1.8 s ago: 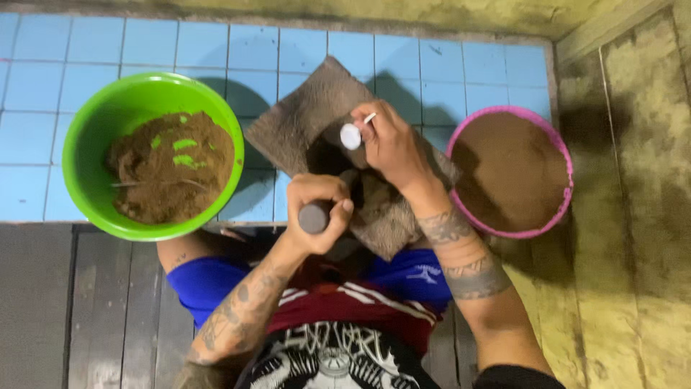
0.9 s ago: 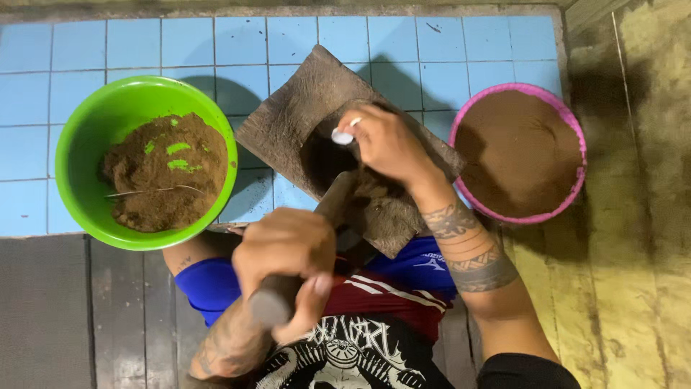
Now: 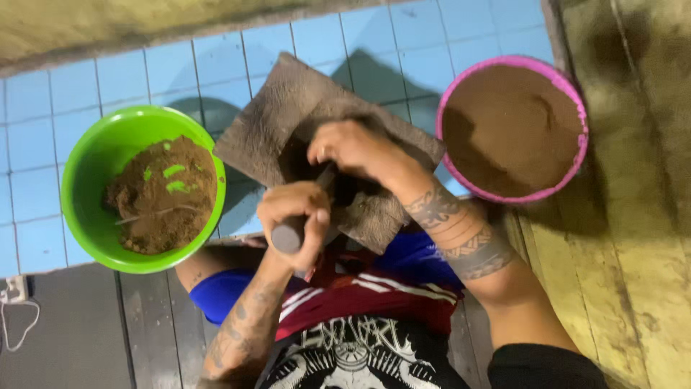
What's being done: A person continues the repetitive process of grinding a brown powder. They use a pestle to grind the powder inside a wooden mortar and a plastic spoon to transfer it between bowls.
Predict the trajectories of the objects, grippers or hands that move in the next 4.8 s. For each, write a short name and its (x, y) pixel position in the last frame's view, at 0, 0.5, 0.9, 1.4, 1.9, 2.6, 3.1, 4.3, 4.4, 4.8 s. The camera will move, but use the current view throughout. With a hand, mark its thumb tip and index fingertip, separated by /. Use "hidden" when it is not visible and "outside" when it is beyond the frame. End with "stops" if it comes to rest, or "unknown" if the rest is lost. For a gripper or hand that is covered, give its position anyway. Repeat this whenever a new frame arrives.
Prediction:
dark pestle: (310, 200) (320, 196) (275, 220) (193, 237) (134, 241) (109, 224) (122, 222) stops
white plastic spoon: (322, 136) (327, 123) (368, 166) (385, 162) (202, 185) (181, 220) (321, 166) (365, 138) (363, 132) (351, 163)
left hand: (327, 210)/(319, 232) (337, 212)/(325, 231) (266, 235)/(276, 259) (86, 272)/(111, 277) (38, 292)/(65, 297) (44, 248)/(57, 254) (87, 245)/(71, 261) (364, 112)/(363, 113) (362, 106)/(358, 114) (318, 106)/(332, 119)
right hand: (315, 153)/(317, 162) (318, 120)/(319, 125) (369, 164)/(368, 167) (383, 150)/(383, 161) (204, 198)/(190, 188) (193, 228)/(179, 215) (337, 158)/(324, 154) (372, 127)/(377, 131) (364, 123)/(365, 127) (346, 162)/(352, 166)

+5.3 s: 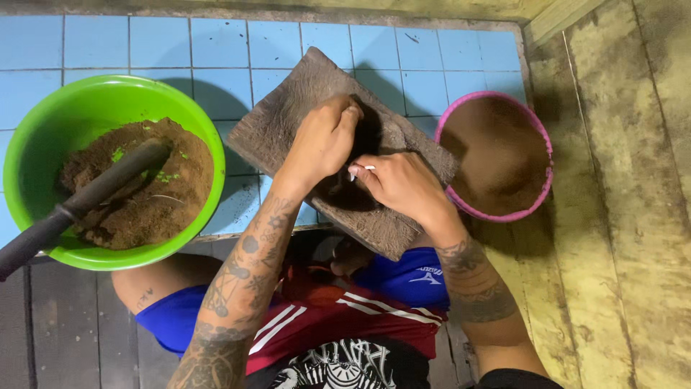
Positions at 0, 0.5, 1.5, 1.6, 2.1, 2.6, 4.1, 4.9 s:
white plastic spoon: (358, 171) (367, 162) (354, 173) (356, 172) (383, 164) (501, 159) (540, 168) (561, 171)
left hand: (352, 108)/(358, 121) (347, 87)/(367, 112) (354, 98)/(374, 122) (356, 103)/(375, 123) (318, 98)/(353, 111) (476, 68)/(480, 109) (588, 92)/(550, 115) (546, 93)/(525, 109)
right hand: (358, 170)/(363, 178) (371, 151)/(363, 160) (356, 169)/(351, 175) (356, 167)/(351, 173) (393, 160)/(377, 160) (527, 157)/(497, 151) (539, 178)/(535, 167) (587, 174)/(571, 175)

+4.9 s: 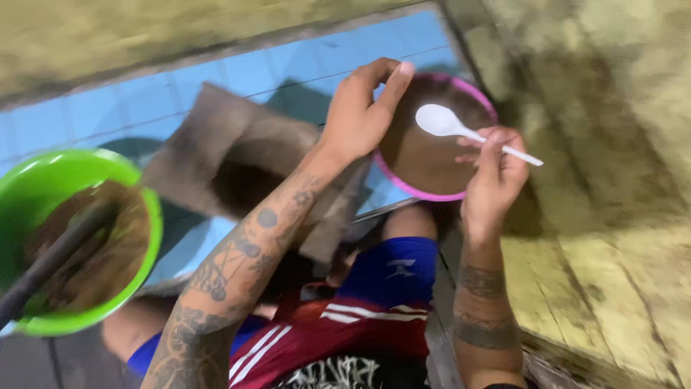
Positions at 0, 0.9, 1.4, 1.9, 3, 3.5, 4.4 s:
white plastic spoon: (475, 135) (287, 171) (289, 161) (306, 156) (474, 137) (508, 139) (499, 121)
left hand: (408, 66)/(409, 86) (211, 140)/(240, 151) (201, 143)/(239, 141) (187, 145)/(229, 138) (425, 64)/(449, 103) (465, 50)/(464, 80) (459, 52)/(458, 92)
right hand: (498, 132)/(487, 137) (287, 174)/(298, 180) (284, 154)/(283, 157) (306, 147)/(295, 150) (485, 126)/(463, 127) (523, 134)/(503, 133) (505, 125)/(499, 115)

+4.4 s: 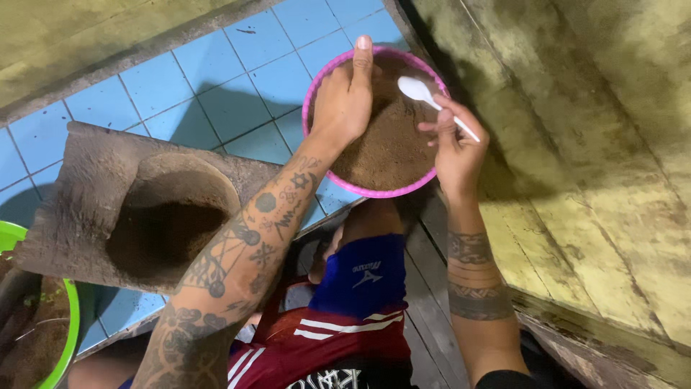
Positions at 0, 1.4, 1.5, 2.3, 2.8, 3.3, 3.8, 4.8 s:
white plastic spoon: (437, 106) (259, 144) (199, 179) (165, 194) (191, 201) (180, 184) (192, 202) (172, 201)
left hand: (361, 41)/(385, 78) (89, 160)/(149, 178) (55, 177)/(132, 189) (35, 167)/(120, 160) (30, 166)/(118, 161) (36, 170)/(119, 164) (29, 169)/(112, 161) (12, 171)/(107, 156)
right hand: (443, 111)/(437, 97) (265, 144)/(262, 139) (198, 176)/(191, 177) (152, 197)/(162, 202) (195, 208)/(209, 212) (182, 184)/(191, 196) (186, 204)/(207, 207) (165, 203)/(177, 209)

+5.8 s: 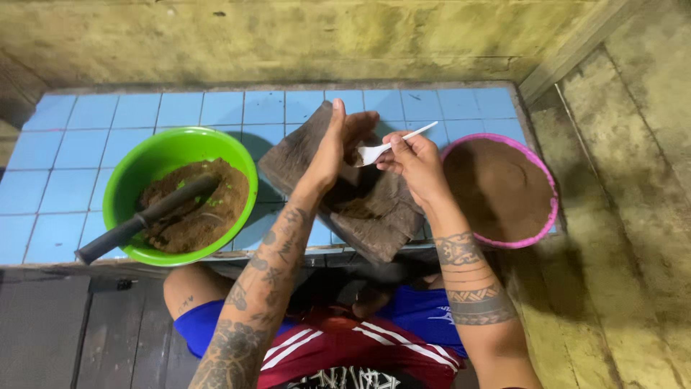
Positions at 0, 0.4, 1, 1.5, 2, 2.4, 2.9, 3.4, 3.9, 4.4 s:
white plastic spoon: (392, 144) (467, 138) (575, 164) (552, 177) (564, 181) (562, 172) (580, 188) (511, 150) (347, 160) (353, 177)
left hand: (334, 99)/(376, 110) (412, 85)/(430, 77) (546, 93)/(539, 88) (526, 112)/(517, 101) (524, 114)/(521, 103) (525, 110)/(517, 100) (513, 92)/(556, 110) (448, 99)/(449, 109) (331, 117)/(334, 120) (349, 117)/(344, 126)
right hand: (396, 137)/(386, 140) (476, 130)/(464, 132) (585, 158)/(568, 158) (559, 172)/(544, 172) (570, 175)/(551, 174) (571, 164)/(555, 172) (584, 190)/(580, 183) (519, 146)/(510, 145) (339, 163)/(337, 164) (353, 175)/(358, 181)

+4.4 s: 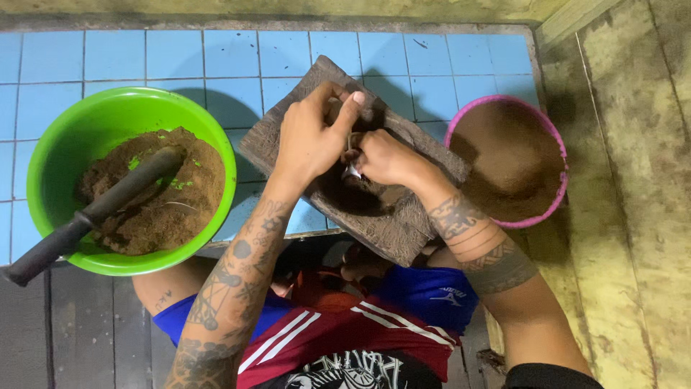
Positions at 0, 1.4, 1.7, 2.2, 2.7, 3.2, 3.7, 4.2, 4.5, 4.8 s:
white plastic spoon: (352, 160) (371, 126) (368, 126) (357, 148) (359, 148) (375, 119) (401, 108) (551, 120) (600, 145) (632, 160)
left hand: (358, 98)/(349, 107) (333, 90)/(350, 93) (330, 85)/(349, 88) (334, 80)/(355, 95) (334, 81)/(351, 81) (318, 77)/(350, 79) (348, 60)/(385, 73) (534, 50)/(546, 79) (608, 62)/(595, 101) (608, 83)/(588, 115)
right hand: (352, 159)/(358, 164) (372, 120)/(362, 127) (367, 121)/(359, 130) (350, 140)/(353, 153) (357, 142)/(352, 146) (383, 105)/(372, 113) (410, 92)/(397, 99) (568, 111)/(549, 115) (618, 140)/(599, 141) (649, 158)/(635, 157)

